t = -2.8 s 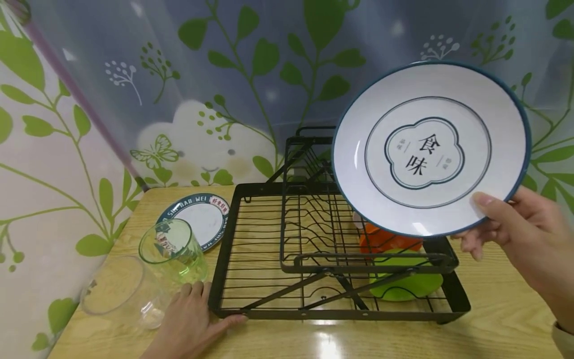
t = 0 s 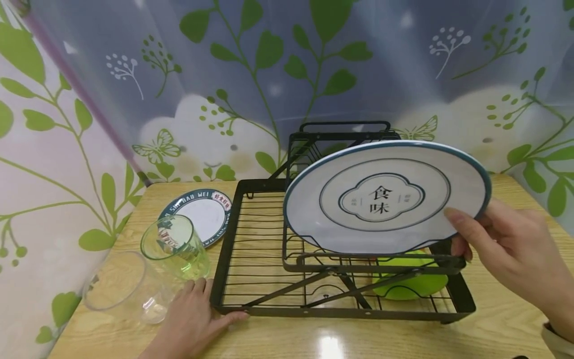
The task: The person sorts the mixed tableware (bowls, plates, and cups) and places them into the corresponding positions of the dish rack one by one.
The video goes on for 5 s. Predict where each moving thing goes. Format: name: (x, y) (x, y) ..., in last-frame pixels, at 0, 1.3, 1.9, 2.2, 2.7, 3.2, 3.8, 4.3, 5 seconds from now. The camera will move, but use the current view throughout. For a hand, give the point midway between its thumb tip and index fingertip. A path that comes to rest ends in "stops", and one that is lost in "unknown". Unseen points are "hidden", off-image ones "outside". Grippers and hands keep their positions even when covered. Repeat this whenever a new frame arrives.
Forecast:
left hand: (234, 289) (234, 289) (236, 291) (236, 292) (235, 291) (227, 299) (197, 290) (191, 266) (207, 256)
right hand: (438, 211) (434, 204) (449, 278) (450, 304) (436, 292) stops

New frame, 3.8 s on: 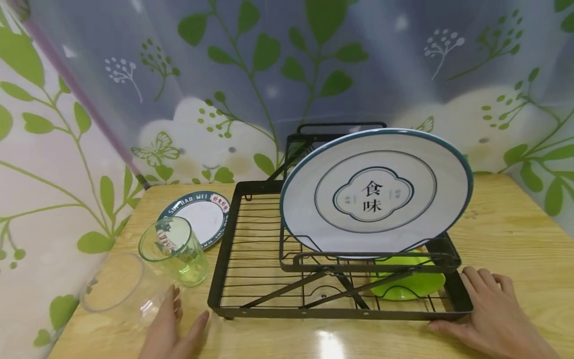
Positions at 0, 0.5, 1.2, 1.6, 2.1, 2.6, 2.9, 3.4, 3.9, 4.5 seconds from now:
green translucent cup: (175, 252) (175, 252) (183, 247) (177, 242) (211, 231) (217, 222) (217, 220) (218, 217) (222, 211) (230, 206)
left hand: (196, 292) (190, 268) (205, 258) (203, 253) (211, 243) (216, 233) (215, 231) (215, 227) (216, 219) (219, 207)

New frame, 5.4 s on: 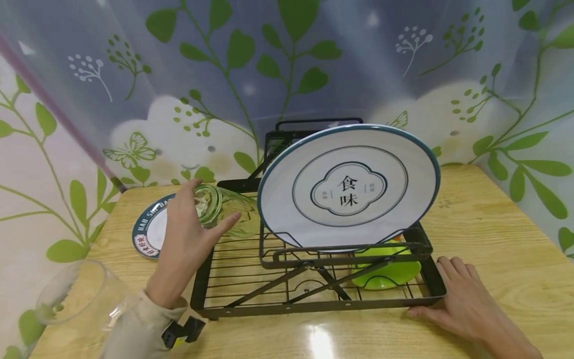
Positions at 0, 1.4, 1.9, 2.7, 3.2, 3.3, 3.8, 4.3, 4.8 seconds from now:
left hand: (222, 196) (237, 196) (237, 195) (213, 236) (153, 254) (131, 253) (86, 268) unknown

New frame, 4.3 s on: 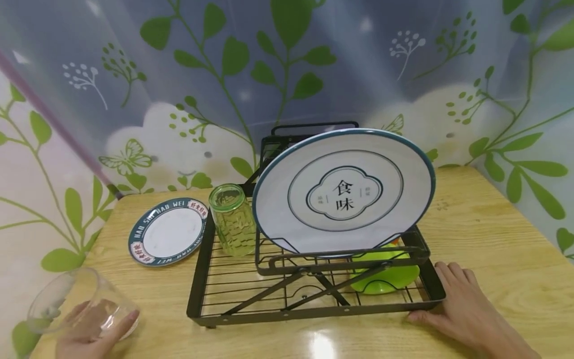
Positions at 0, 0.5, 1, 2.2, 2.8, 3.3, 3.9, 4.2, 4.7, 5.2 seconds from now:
clear colorless cup: (85, 305) (86, 303) (106, 290) (172, 270) (178, 272) (184, 270) (187, 277) (189, 275) (195, 271) (203, 270)

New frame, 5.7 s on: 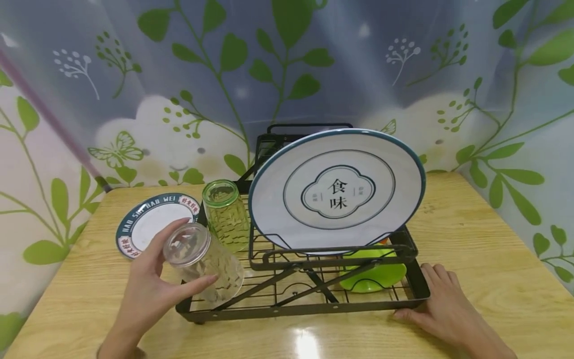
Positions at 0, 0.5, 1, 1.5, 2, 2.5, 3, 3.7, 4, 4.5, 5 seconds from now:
clear colorless cup: (204, 262) (212, 260) (218, 259) stops
small plate with teal lettered rim: (159, 225) (159, 225) (159, 225) (159, 225) (159, 225) (159, 225) (157, 228) (154, 225) (155, 221) (153, 216) (143, 201)
left hand: (206, 246) (215, 241) (222, 240) (220, 239) (124, 235) (120, 247) (143, 243) (140, 239) (140, 236) (137, 231) (127, 216)

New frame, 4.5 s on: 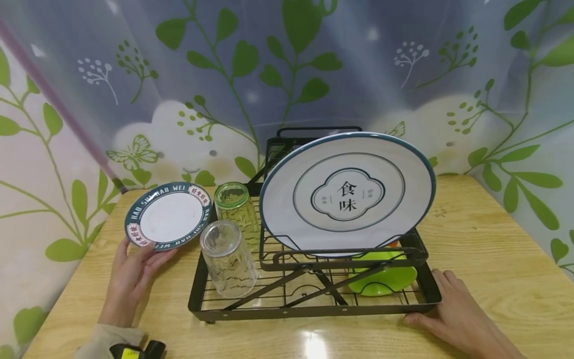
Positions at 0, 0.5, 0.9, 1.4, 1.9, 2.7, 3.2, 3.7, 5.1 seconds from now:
small plate with teal lettered rim: (169, 216) (160, 201) (159, 181) (160, 167) (159, 157) (168, 146) (184, 146) (257, 159) (357, 220)
left hand: (151, 231) (142, 216) (138, 200) (134, 192) (133, 190) (130, 197) (141, 198) (189, 203) (286, 214)

